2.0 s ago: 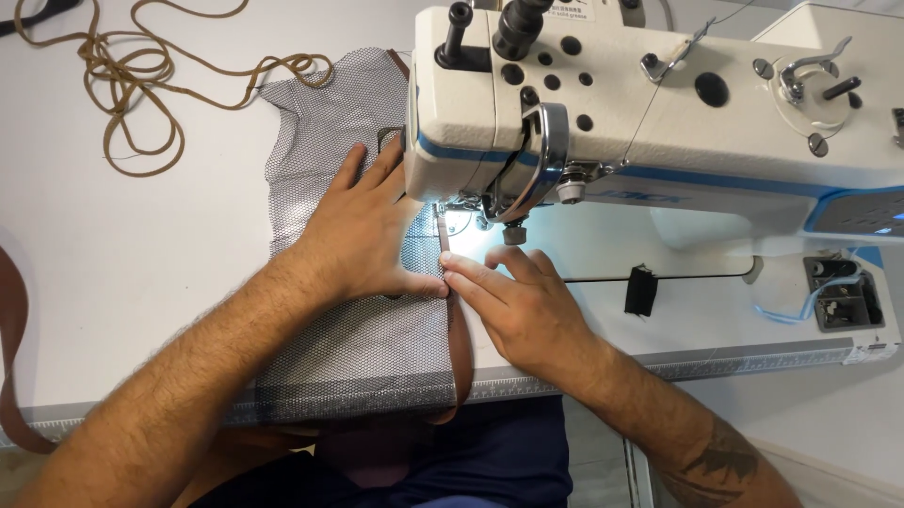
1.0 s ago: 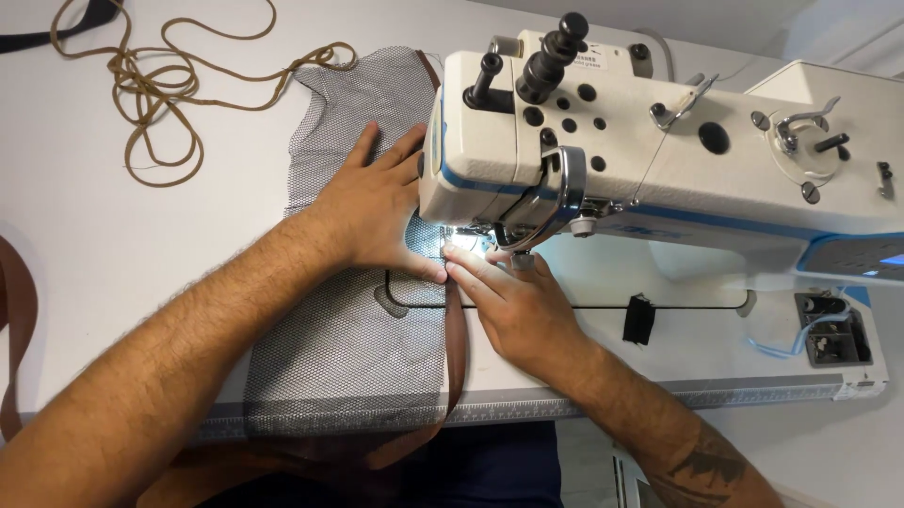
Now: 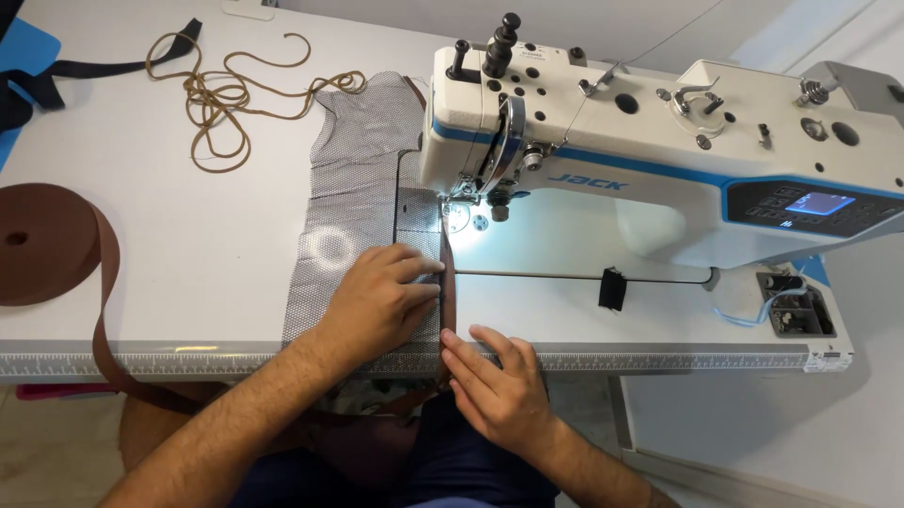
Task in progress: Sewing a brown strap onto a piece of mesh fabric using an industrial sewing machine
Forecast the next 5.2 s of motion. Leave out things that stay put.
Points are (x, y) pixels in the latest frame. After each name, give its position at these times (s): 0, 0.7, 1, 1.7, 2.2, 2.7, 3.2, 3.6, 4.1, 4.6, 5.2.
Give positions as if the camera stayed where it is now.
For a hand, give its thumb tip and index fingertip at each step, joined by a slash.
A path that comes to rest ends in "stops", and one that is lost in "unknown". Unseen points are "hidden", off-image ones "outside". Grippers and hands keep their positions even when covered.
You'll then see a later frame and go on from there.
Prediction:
gray mesh fabric: (364, 233) (365, 226) (362, 225) (371, 219) (369, 225) (371, 222) (369, 219) (360, 213) (368, 222) (368, 220) (369, 213)
brown strap: (449, 313) (449, 305) (450, 304) (457, 308) (452, 309) (456, 300) (453, 292) (448, 294) (451, 303) stops
left hand: (434, 297)/(435, 292) (437, 286)/(443, 267) (437, 297)/(443, 272) (446, 302)/(447, 280) (445, 248)/(431, 198) (448, 242)/(436, 183) (442, 229)/(432, 175) (419, 341)/(411, 330) (436, 332)/(424, 331) (426, 289)/(443, 262) (441, 290)/(443, 266)
right hand: (453, 376)/(445, 349) (453, 371)/(446, 349) (472, 335)/(465, 314) (469, 277)/(447, 254) (470, 279)/(443, 252) (471, 267)/(444, 242) (468, 267)/(446, 239) (457, 361)/(446, 340) (455, 383)/(448, 359) (454, 380)/(449, 359) (472, 272)/(457, 251)

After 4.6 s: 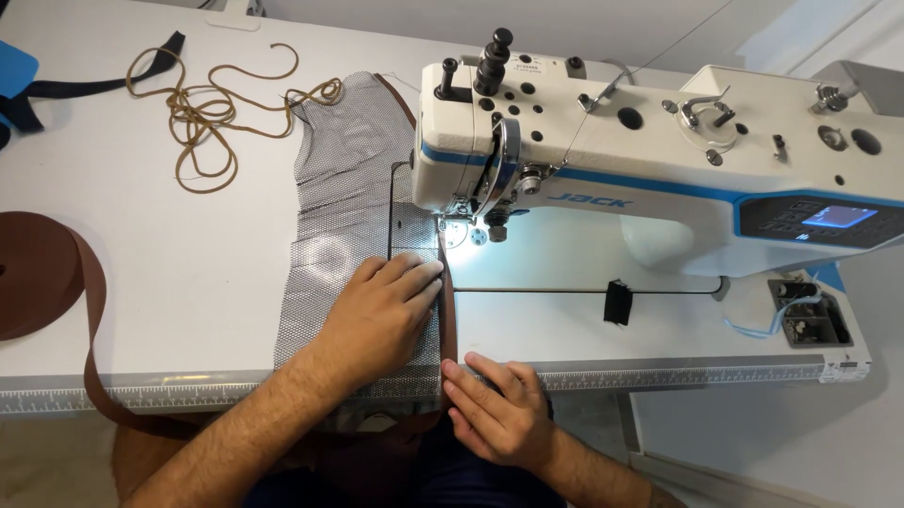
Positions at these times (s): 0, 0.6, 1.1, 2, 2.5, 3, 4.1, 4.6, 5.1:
left hand: (422, 310)/(439, 281) (438, 311)/(439, 286) (442, 327)/(437, 286) (441, 273)/(428, 208) (442, 259)/(429, 196) (420, 278)/(415, 234) (432, 314)/(430, 310) (443, 325)/(437, 310) (420, 276)/(420, 264)
right hand: (452, 408)/(448, 385) (469, 292)/(453, 271) (459, 294)/(436, 272) (460, 297)/(438, 273) (462, 283)/(440, 261) (459, 326)/(442, 307) (469, 348)/(459, 327) (465, 288)/(440, 268) (459, 289)/(442, 267)

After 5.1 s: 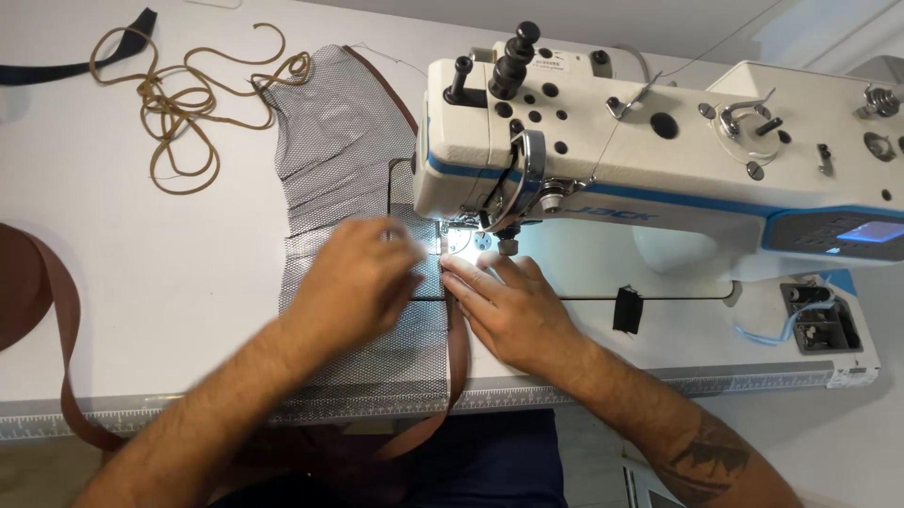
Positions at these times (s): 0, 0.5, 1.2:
brown strap: (458, 339) (459, 337) (451, 318)
left hand: (420, 285)/(419, 272) (441, 291)/(427, 203) (431, 296)/(412, 227)

